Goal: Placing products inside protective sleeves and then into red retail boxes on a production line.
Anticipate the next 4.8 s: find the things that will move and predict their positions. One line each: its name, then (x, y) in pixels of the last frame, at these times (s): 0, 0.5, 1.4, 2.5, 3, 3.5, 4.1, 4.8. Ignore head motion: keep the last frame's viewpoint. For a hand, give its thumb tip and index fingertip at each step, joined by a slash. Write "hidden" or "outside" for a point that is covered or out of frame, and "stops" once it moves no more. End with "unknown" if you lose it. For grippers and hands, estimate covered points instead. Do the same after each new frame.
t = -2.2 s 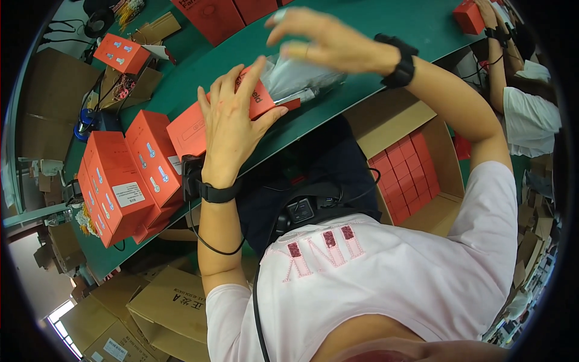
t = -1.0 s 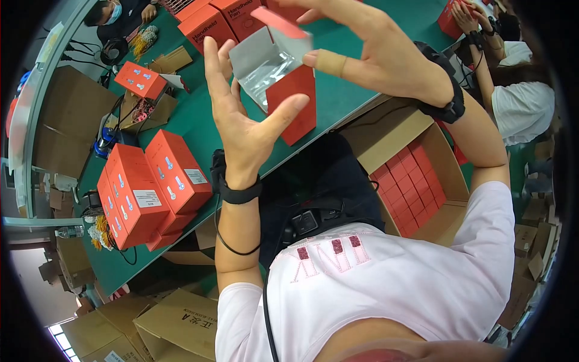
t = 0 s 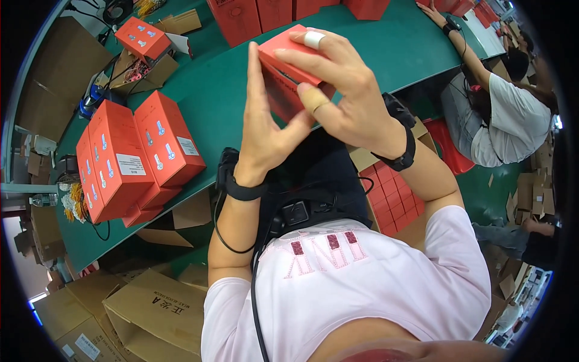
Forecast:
red handheld fan box: (291, 77) (287, 79) hidden outside stops
red handheld fan box: (168, 138) (168, 138) (168, 138) (215, 68) (260, 99) (256, 103) (258, 117) (265, 126)
left hand: (307, 101)/(245, 41) (313, 126)/(257, 76) (251, 177)/(241, 158) (248, 93)/(173, 61) (299, 131)/(302, 84) (276, 134)/(274, 65) (294, 137)/(302, 87) (289, 157)/(311, 101)
right hand: (303, 87)/(283, 50) (282, 89)/(295, 26) (201, 92)/(169, 50) (287, 75)/(289, 52) (312, 109)/(300, 77) (320, 125)/(326, 73) (303, 110)/(301, 95) (304, 134)/(299, 111)

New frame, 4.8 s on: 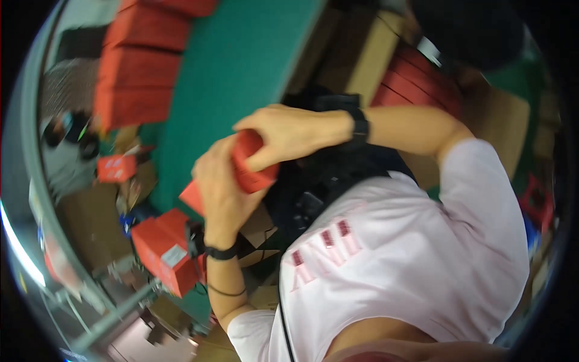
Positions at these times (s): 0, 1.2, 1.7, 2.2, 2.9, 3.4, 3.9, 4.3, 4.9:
red handheld fan box: (231, 172) (208, 157) (216, 152) (212, 158) (210, 164) (208, 164) (206, 171) (198, 184) (200, 199)
clear plastic tray: hidden (229, 133) (234, 133) (238, 122) (231, 126) (230, 128) (237, 124) (233, 130) (224, 136)
white protective sleeve: hidden hidden hidden hidden hidden hidden (233, 124) (227, 129) (215, 103)
left hand: (266, 180)/(236, 137) (246, 157)/(204, 120) (246, 158)/(204, 118) (252, 154)/(214, 114) (250, 155)/(209, 118) (245, 153)/(205, 117) (247, 161)/(205, 126) (250, 141)/(206, 111) (246, 115)/(181, 90)
right hand: (253, 167)/(246, 136) (251, 143)/(222, 124) (228, 128)/(225, 125) (241, 126)/(227, 125) (245, 107)/(231, 103) (234, 120)/(226, 116) (240, 81)/(238, 78) (221, 108)/(224, 101) (198, 49)/(205, 48)

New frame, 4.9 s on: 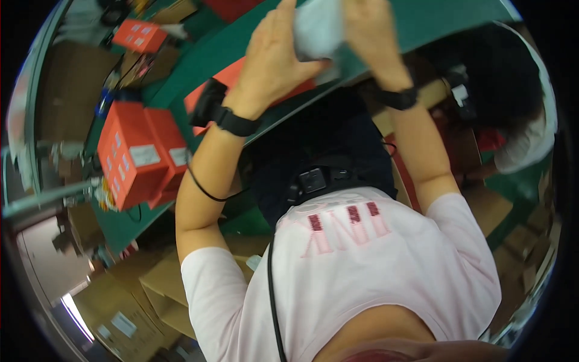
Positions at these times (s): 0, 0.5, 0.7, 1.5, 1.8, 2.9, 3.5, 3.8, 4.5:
white protective sleeve: (317, 29) (201, 24) (207, 44) (217, 46) (221, 52) (284, 31) (315, 30) (283, 33) (343, 94)
grey handheld fan: hidden (230, 32) (249, 63) (293, 72) (296, 78) (371, 64) hidden hidden hidden
left hand: (326, 61)/outside (149, 13)/(171, 0) (156, 34)/(187, 13) (147, 51)/(186, 20) (183, 45)/(221, 27) (326, 68)/(296, 28) (291, 13)/(317, 7) (319, 34)/(325, 25) (304, 120)/(293, 54)
right hand: outside (331, 48)/(330, 22) (315, 77)/(300, 46) (303, 87)/(293, 92) (309, 92)/(291, 88) (327, 75)/(369, 15) (380, 91)/(445, 48) (351, 89)/(349, 43) (360, 114)/(322, 88)

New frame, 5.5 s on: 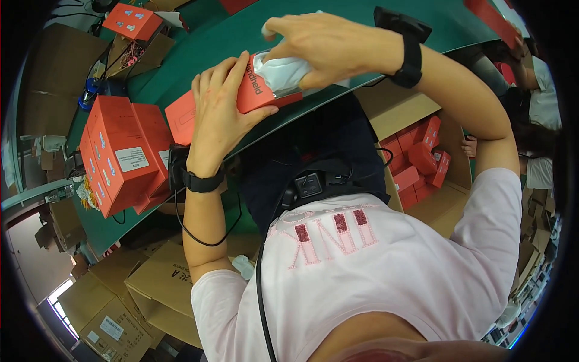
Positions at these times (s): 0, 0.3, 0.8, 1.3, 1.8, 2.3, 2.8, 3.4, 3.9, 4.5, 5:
red handheld fan box: (222, 101) (221, 101) (230, 93) (275, 42) (276, 47) (264, 49) (269, 38) outside outside outside hidden
clear plastic tray: (288, 77) (288, 77) (309, 66) (253, 15) (259, 51) hidden hidden hidden hidden hidden hidden
white protective sleeve: (285, 71) (284, 71) (305, 65) hidden hidden hidden hidden hidden hidden hidden hidden
left hand: (270, 110)/(246, 54) (269, 108)/(248, 51) (257, 111)/(228, 53) (293, 70)/(211, 4) (300, 52)/(246, 11) (319, 58)/(231, 22) (323, 72)/(250, 32) (258, 137)/(248, 118) outside outside (167, 217)/(112, 221)
right hand: (303, 81)/(282, 59) (286, 96)/(270, 58) (342, 48)/(346, 28) (323, 62)/(299, 9) (262, 33)/outside (266, 54)/(242, 17) (267, 63)/outside unknown

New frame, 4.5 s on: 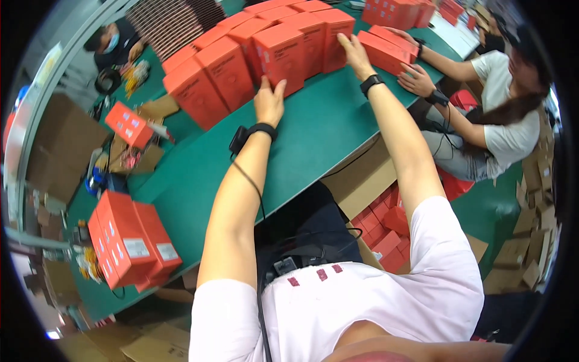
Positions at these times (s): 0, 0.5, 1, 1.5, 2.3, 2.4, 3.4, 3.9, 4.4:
red handheld fan box: (125, 235) (125, 235) (137, 223) (142, 224) (218, 184) (219, 182) (243, 212) (248, 213) (250, 205)
left hand: (282, 81)/(259, 78) (166, 290)/(123, 287) (140, 273)/(107, 263) (172, 264)/(139, 245) (246, 200)/(246, 146) (243, 198)/(246, 146) (271, 225)/(269, 183) (271, 227)/(280, 186) (259, 226)/(244, 167)
right hand: (335, 33)/(338, 34) (160, 171)/(143, 105) (166, 256)/(127, 236) (170, 250)/(137, 238) (288, 161)/(280, 145) (294, 177)/(287, 157) (275, 208)/(276, 179) (283, 206)/(273, 189) (295, 202)/(279, 202)

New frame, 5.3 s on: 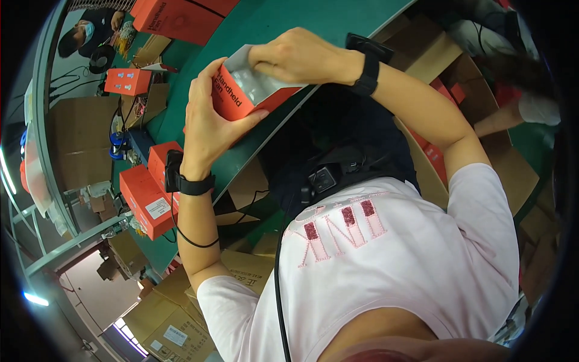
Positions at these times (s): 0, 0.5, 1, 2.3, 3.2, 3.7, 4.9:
red handheld fan box: (237, 92) (202, 122) stops
clear plastic tray: (256, 83) (290, 53) hidden (260, 64) (260, 64) (260, 64) hidden
white protective sleeve: hidden (273, 50) (230, 53) (198, 95) (198, 106) (222, 70) (268, 67)
grey handheld fan: hidden hidden hidden (262, 106) (262, 118) hidden hidden
left hand: (262, 113)/(224, 60) (281, 81)/(235, 35) (279, 57)/(213, 22) (144, 117)/(167, 82) unknown
right hand: (262, 64)/(266, 62) (290, 20)/(292, 15) (219, 37)/(224, 27) (264, 113)/(250, 106) (275, 129)/(251, 103) (270, 90)/(266, 45) (333, 130)/(321, 127)

